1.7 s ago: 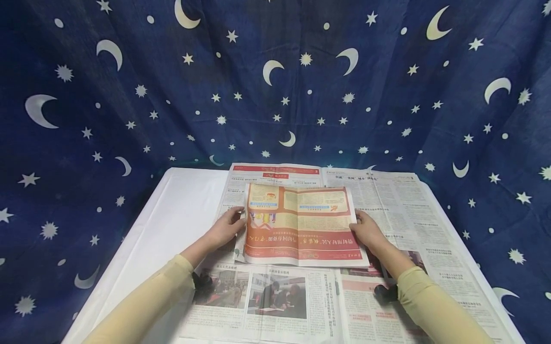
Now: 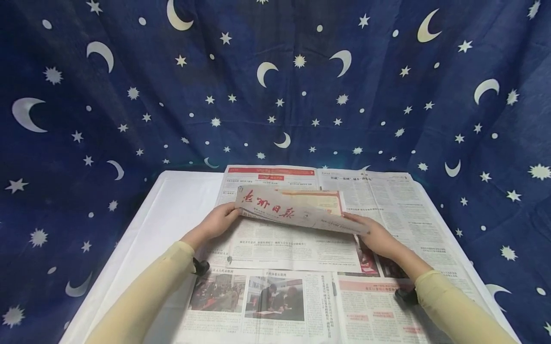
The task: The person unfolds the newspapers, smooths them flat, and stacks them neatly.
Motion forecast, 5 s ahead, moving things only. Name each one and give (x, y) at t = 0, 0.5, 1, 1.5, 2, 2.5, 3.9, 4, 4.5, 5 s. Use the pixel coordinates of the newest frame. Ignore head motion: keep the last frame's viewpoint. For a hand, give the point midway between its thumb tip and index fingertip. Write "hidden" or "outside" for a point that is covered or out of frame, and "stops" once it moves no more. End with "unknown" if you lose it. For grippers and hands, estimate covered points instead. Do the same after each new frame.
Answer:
newspaper with red masthead: (297, 222) (294, 208) (289, 213) (292, 217) (296, 227) (298, 234) (302, 236) stops
left hand: (245, 209) (241, 186) (235, 175) (237, 174) (242, 175) (244, 200) (257, 200) (268, 205) (306, 237) (306, 241)
right hand: (350, 222) (349, 204) (343, 199) (346, 201) (349, 207) (353, 213) (354, 216) (354, 216) (355, 215) (360, 215)

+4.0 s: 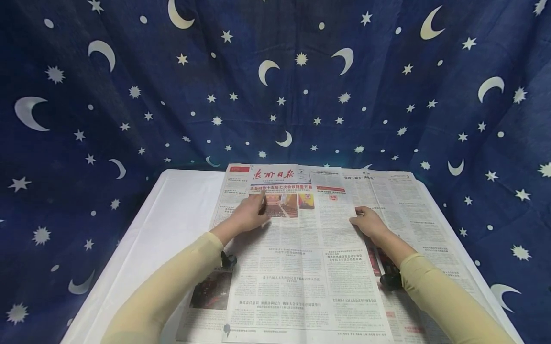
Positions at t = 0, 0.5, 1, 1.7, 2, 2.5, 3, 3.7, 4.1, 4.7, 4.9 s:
left hand: (269, 205) (307, 236) (307, 240) unknown
right hand: (356, 216) (357, 214) (362, 215) (352, 210) (348, 210) (342, 210) (340, 209) (327, 207) (324, 206) (347, 213) (354, 215)

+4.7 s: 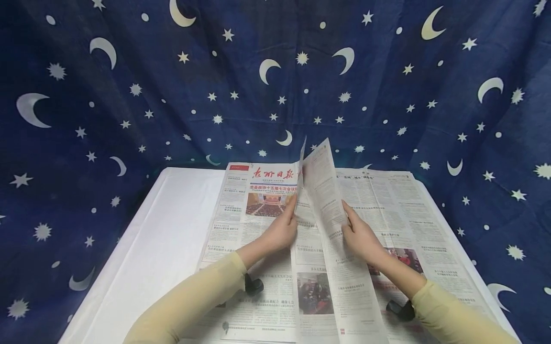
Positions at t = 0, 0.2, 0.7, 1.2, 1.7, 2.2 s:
left hand: (297, 204) (286, 198) (252, 185) (220, 179) (204, 183) unknown
right hand: (346, 212) (354, 214) (375, 215) (409, 214) (446, 215) unknown

